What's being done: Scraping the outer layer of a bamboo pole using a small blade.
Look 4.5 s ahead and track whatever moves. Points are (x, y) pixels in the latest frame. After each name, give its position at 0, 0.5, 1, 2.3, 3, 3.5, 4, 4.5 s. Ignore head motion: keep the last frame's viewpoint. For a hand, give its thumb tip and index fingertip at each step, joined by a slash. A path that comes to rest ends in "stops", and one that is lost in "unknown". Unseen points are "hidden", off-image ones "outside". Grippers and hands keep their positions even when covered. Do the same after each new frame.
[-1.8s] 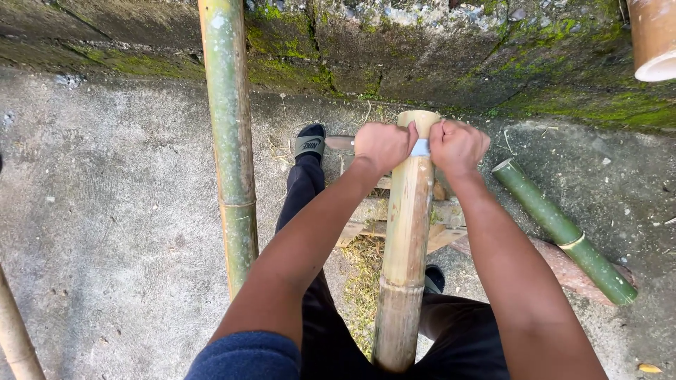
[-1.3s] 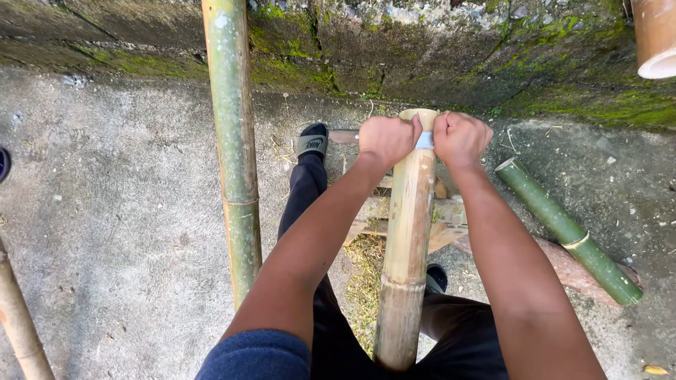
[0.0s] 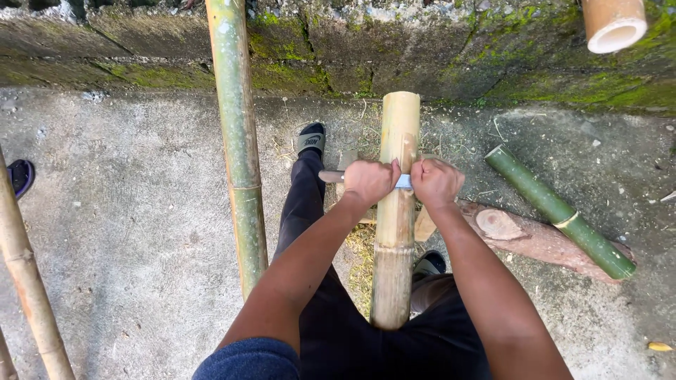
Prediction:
small steel knife: (401, 182) (395, 222) (404, 164) (403, 132) (402, 132) (403, 149) (401, 172) (404, 159)
left hand: (398, 164)/(383, 182) (391, 206)/(375, 222) (400, 146)/(383, 166) (398, 113)/(384, 134) (397, 118)/(383, 139) (399, 131)/(383, 152) (396, 152)/(382, 171) (399, 141)/(385, 160)
right hand: (420, 159)/(423, 172) (414, 201)/(416, 215) (423, 141)/(425, 154) (421, 109)/(422, 118) (418, 114)/(421, 124) (420, 127)/(422, 139) (419, 148)/(423, 164) (423, 134)/(426, 150)

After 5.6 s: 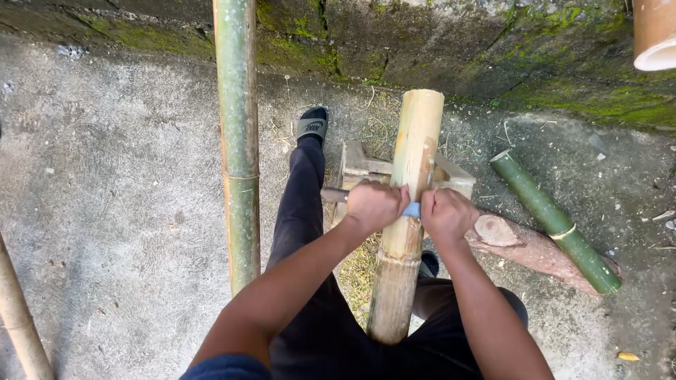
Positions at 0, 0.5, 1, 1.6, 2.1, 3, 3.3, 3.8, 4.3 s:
small steel knife: (410, 209) (408, 211) (407, 206) (404, 237) (404, 231) (399, 244) (399, 245) (413, 174) (423, 129)
left hand: (406, 187)/(388, 202) (405, 190)/(387, 206) (403, 189)/(385, 205) (402, 215)/(383, 227) (398, 216)/(384, 225) (396, 223)/(378, 238) (395, 225)/(377, 241) (410, 157)/(388, 175) (423, 106)/(403, 128)
right hand: (434, 183)/(432, 196) (431, 186)/(434, 205) (428, 184)/(430, 202) (427, 210)/(429, 225) (425, 208)/(429, 225) (419, 216)/(423, 234) (418, 221)/(422, 238) (434, 149)/(436, 170) (446, 102)/(446, 119)

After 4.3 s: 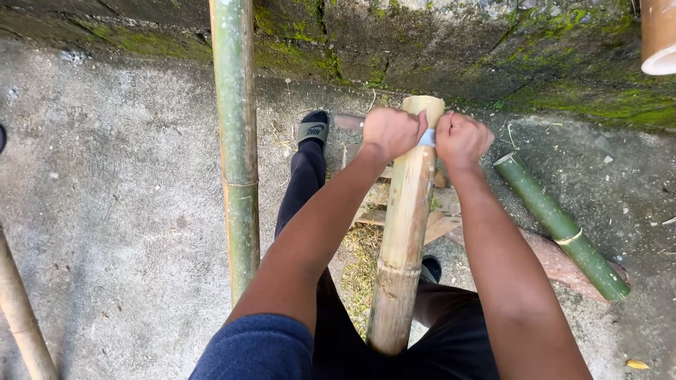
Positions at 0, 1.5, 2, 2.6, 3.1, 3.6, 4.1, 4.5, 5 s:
small steel knife: (425, 137) (412, 154) (410, 154) (408, 126) (411, 125) (412, 129) (413, 121) (414, 122) (413, 135)
left hand: (424, 115)/(404, 136) (410, 134)/(392, 151) (409, 136)/(391, 155) (407, 107)/(389, 128) (411, 103)/(392, 124) (412, 107)/(391, 130) (412, 102)/(392, 124) (413, 102)/(393, 125) (412, 117)/(389, 138)
right hand: (447, 111)/(448, 127) (432, 129)/(432, 143) (431, 132)/(432, 143) (429, 106)/(430, 114) (434, 102)/(434, 115) (433, 104)/(433, 118) (433, 100)/(433, 112) (433, 99)/(433, 111) (433, 115)/(433, 128)

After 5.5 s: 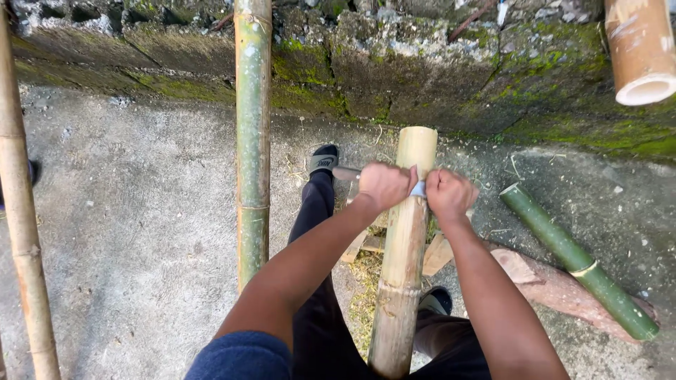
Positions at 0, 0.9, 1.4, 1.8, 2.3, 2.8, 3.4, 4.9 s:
small steel knife: (416, 188) (413, 181) (411, 198) (410, 191) (410, 199) (410, 217) (410, 219) (410, 224)
left hand: (417, 166)/(396, 184) (410, 161)/(393, 181) (406, 180)/(391, 201) (405, 174)/(390, 196) (402, 181)/(390, 202) (401, 201)/(388, 220) (400, 203)/(386, 223) (402, 209)/(388, 225)
right hand: (435, 165)/(435, 173) (431, 160)/(433, 173) (431, 178)/(432, 189) (428, 171)/(431, 184) (429, 178)/(430, 189) (428, 199)/(429, 211) (429, 199)/(429, 213) (427, 205)/(430, 220)

